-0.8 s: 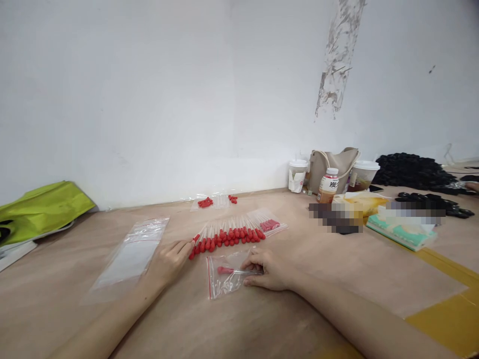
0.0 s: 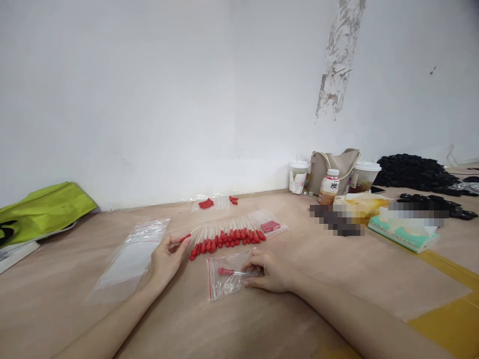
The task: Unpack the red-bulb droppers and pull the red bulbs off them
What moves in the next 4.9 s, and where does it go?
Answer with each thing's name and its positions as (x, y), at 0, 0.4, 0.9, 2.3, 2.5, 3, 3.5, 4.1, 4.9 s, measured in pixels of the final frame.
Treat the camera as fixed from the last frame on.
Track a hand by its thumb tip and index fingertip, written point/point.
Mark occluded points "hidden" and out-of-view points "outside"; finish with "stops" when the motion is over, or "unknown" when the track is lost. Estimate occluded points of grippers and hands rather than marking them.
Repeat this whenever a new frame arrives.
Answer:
clear zip bag: (230, 274) (230, 274) (229, 274) (231, 273) (231, 275) (229, 274) (231, 276) (227, 292) (140, 241)
bunch of red-bulb droppers: (189, 235) (197, 239) (198, 242) hidden hidden hidden hidden hidden hidden
red-bulb dropper: (233, 272) (233, 272) (233, 272) (221, 275) (183, 238) (211, 238) hidden hidden hidden
left hand: (190, 240)/(184, 242) (197, 248)/(194, 248) (198, 249)/(196, 245) (212, 273)/(209, 278) (177, 237)/(177, 234) (216, 238)/(214, 238) (220, 275)/(228, 269) (222, 289)/(226, 275) (130, 251)/(130, 244)
right hand: (246, 286)/(243, 274) (246, 287)/(243, 273) (246, 287)/(243, 273) (247, 287)/(246, 280) (247, 286)/(246, 278) (247, 286)/(245, 276) (246, 292)/(244, 278) (262, 326)/(239, 298) (275, 220)/(281, 224)

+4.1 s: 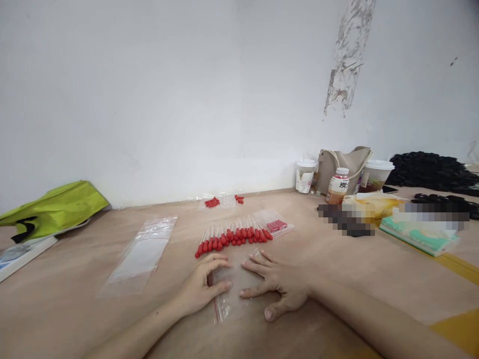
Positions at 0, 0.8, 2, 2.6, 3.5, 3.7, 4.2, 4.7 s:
clear zip bag: (234, 289) (149, 237) hidden hidden hidden hidden hidden hidden
clear zip bag: (273, 223) (274, 223) (243, 286) (229, 293) (228, 292) (228, 292) (227, 295) (225, 295)
left hand: (229, 286)/(233, 272) (140, 247)/(140, 240) (237, 311)/(247, 270) (243, 270)/(253, 264) (245, 264)/(246, 274) (242, 263)/(246, 270) (248, 271)/(244, 277) (244, 269)/(239, 276)
right hand: (270, 324)/(246, 296) (281, 220)/(287, 223) (245, 258)/(246, 252) (248, 277)/(252, 254) (254, 276)/(253, 260) (254, 277)/(253, 274) (254, 274)/(257, 281) (255, 276)/(256, 284)

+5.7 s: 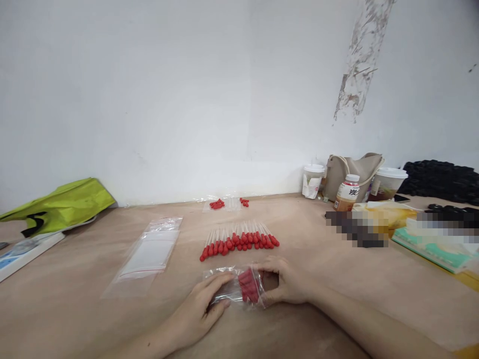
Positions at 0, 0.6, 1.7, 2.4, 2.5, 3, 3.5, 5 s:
bunch of red-bulb droppers: hidden (254, 278) (290, 225) (281, 235) stops
bunch of red-bulb droppers: hidden (241, 275) (241, 275) (241, 275) (241, 275) (241, 275) (241, 275) (289, 222)
left hand: (226, 301)/(236, 276) (229, 293)/(239, 280) (226, 291)/(235, 279) (226, 291)/(235, 279) (226, 292)/(236, 279) (226, 292)/(235, 280) (225, 288)/(234, 275) (226, 305)/(242, 288)
right hand: (261, 306)/(250, 275) (263, 287)/(259, 277) (291, 228)/(291, 226) (279, 235)/(277, 234) (281, 234)/(277, 236) (282, 236)/(279, 236) (277, 248)/(276, 250) (299, 221)/(292, 215)

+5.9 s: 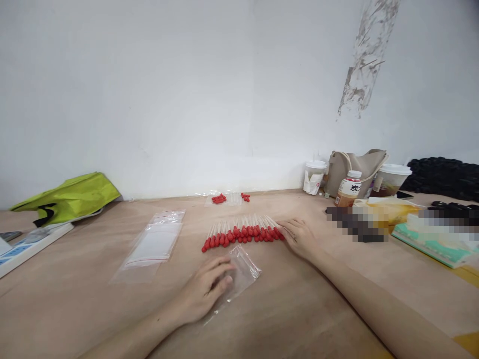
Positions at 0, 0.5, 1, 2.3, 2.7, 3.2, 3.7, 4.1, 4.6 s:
clear zip bag: (234, 281) (199, 272) (139, 254) (128, 258) stops
red dropper bulb: hidden hidden hidden (223, 238) (218, 233) (224, 254) (227, 258) (231, 262) (234, 267)
clear glass dropper tube: hidden hidden hidden hidden (233, 217) (242, 252) (242, 258) (243, 263) (243, 267)
left hand: (229, 281)/(235, 270) (199, 261)/(202, 255) (158, 233)/(153, 223) (234, 237)/(230, 238) (213, 239)/(215, 239) (216, 258)/(219, 258) (223, 264)/(228, 258) (233, 262)/(234, 266) (231, 265)/(228, 274)
right hand: (281, 229)/(275, 225) (277, 242)/(272, 238) (264, 272)/(254, 259) (263, 273)/(254, 256) (265, 265)/(258, 246) (262, 249)/(248, 243) (244, 259)/(239, 255) (246, 262)/(246, 266) (248, 267)/(248, 272)

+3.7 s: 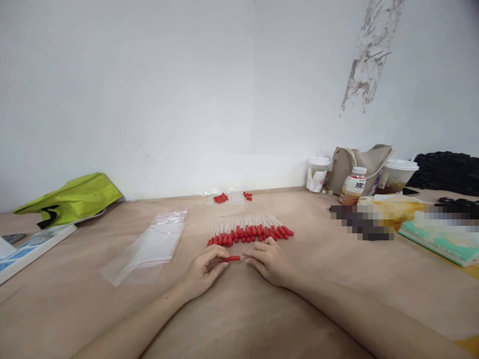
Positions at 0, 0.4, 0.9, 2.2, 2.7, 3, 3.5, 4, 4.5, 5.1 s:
red dropper bulb: (232, 258) (236, 262) (239, 268) (216, 257) (215, 263) stops
clear glass dropper tube: (247, 258) (247, 263) (248, 267) (257, 249) (258, 261) stops
red dropper bulb: hidden hidden hidden hidden hidden hidden (228, 231) (236, 258) (240, 259) (243, 266)
clear glass dropper tube: hidden hidden hidden hidden hidden hidden hidden (254, 256) (256, 261) (256, 267)
left hand: (228, 264)/(232, 258) (237, 262)/(239, 266) (236, 266)/(232, 274) (214, 265)/(220, 262) (219, 250)/(220, 248) (242, 235)/(232, 234) (234, 225)/(229, 231) (231, 260)/(229, 259) (241, 265)/(241, 256) (241, 266)/(240, 272)
right hand: (248, 259)/(243, 255) (251, 262)/(251, 266) (253, 267)/(253, 271) (261, 252)/(260, 258) (253, 279)/(252, 256) (256, 268)/(255, 251) (268, 240)/(268, 247) (258, 267)/(252, 243) (259, 260)/(255, 259) (260, 265)/(260, 267)

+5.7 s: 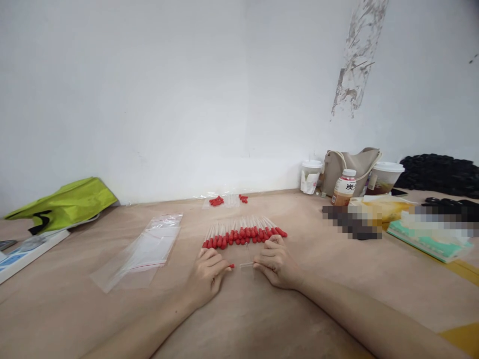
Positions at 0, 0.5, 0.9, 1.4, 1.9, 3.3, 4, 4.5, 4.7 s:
red dropper bulb: (231, 266) (195, 255) (205, 259) (210, 261) stops
clear glass dropper tube: (248, 265) (255, 249) (253, 254) (254, 262) stops
red dropper bulb: hidden hidden hidden hidden (202, 244) (234, 266) (219, 263) (196, 256) (202, 259)
clear glass dropper tube: hidden hidden hidden hidden hidden (246, 265) (251, 261) (257, 250) (257, 253)
left hand: (228, 267)/(231, 271) (193, 258)/(196, 252) (209, 264)/(199, 263) (208, 251)/(204, 247) (210, 250)/(206, 244) (236, 269)/(237, 267) (219, 263)/(225, 265) (203, 259)/(202, 258) (210, 257)/(203, 261)
right hand: (256, 264)/(257, 268) (264, 251)/(258, 251) (258, 255)/(255, 256) (248, 259)/(255, 261) (259, 248)/(266, 263) (251, 265)/(249, 266) (260, 260)/(260, 265) (265, 252)/(262, 253) (262, 252)/(258, 253)

